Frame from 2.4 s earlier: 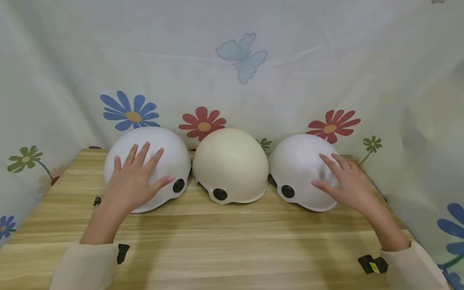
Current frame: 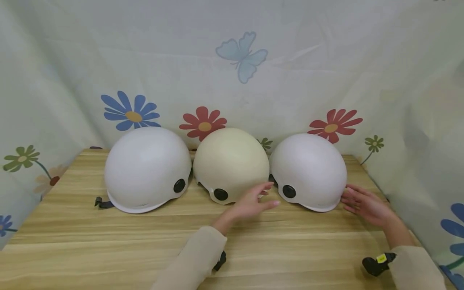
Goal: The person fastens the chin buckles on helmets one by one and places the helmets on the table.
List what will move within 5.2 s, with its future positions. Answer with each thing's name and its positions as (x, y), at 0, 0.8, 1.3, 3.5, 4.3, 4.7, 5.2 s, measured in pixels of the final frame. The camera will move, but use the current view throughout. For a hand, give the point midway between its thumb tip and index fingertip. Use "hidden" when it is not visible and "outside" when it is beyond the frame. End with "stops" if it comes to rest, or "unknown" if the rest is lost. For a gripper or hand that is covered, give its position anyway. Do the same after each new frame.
white helmet: (308, 172) (308, 172) (308, 172) (320, 165) (317, 172) (315, 175) (312, 177)
left hand: (271, 191) (284, 192) unknown

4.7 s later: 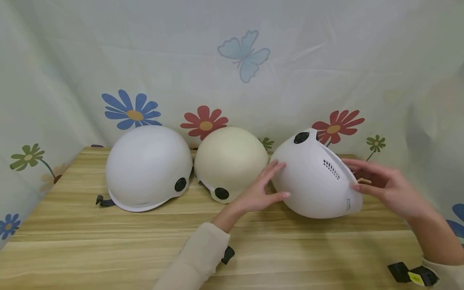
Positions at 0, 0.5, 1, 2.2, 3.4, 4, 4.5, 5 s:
white helmet: (316, 175) (314, 177) (317, 181) (318, 186) stops
left hand: (281, 177) (277, 177) (276, 174) (275, 184) (271, 185) stops
right hand: (339, 173) (330, 193) (320, 213) (356, 180) (354, 187) (356, 191) (354, 191) (361, 187)

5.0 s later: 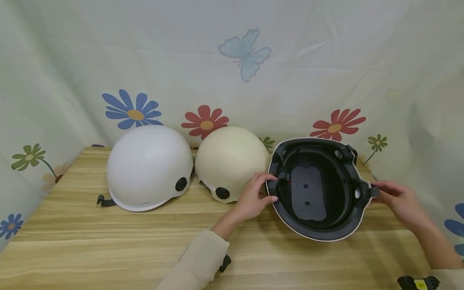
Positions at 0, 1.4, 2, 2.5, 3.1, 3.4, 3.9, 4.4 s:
right hand: (363, 187) (373, 179) (365, 187) (376, 178) (364, 162) (349, 158) (341, 170) (364, 182)

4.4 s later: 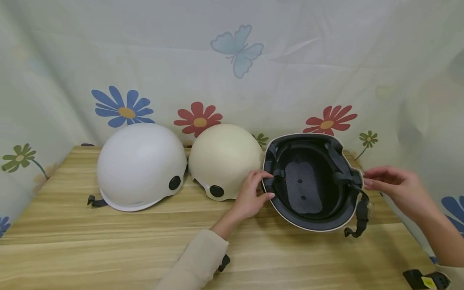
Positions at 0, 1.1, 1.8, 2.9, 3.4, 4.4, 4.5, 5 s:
right hand: (356, 177) (355, 184) (330, 198) (333, 207) (331, 205) (333, 200) (331, 200) (321, 194)

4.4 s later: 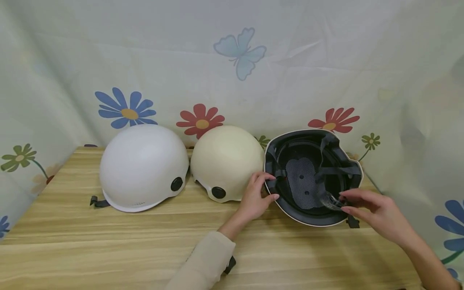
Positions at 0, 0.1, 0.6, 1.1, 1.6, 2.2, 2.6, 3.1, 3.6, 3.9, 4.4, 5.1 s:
left hand: (271, 185) (271, 185) (271, 185) (273, 184) (273, 182) (275, 183) (277, 184) (275, 181) (269, 174) stops
right hand: (335, 202) (333, 201) (323, 196) (315, 201) (315, 203) (316, 202) (317, 203) (318, 199) (322, 193) (320, 194) (320, 195) (319, 190)

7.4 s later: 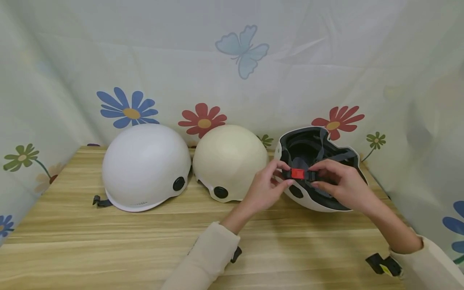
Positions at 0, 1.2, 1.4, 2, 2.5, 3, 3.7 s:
left hand: (285, 175) (285, 175) (285, 175) (288, 177) (288, 175) (280, 188) (281, 197)
right hand: (305, 179) (302, 180) (301, 181) (298, 183) (304, 179) (314, 183) (323, 191)

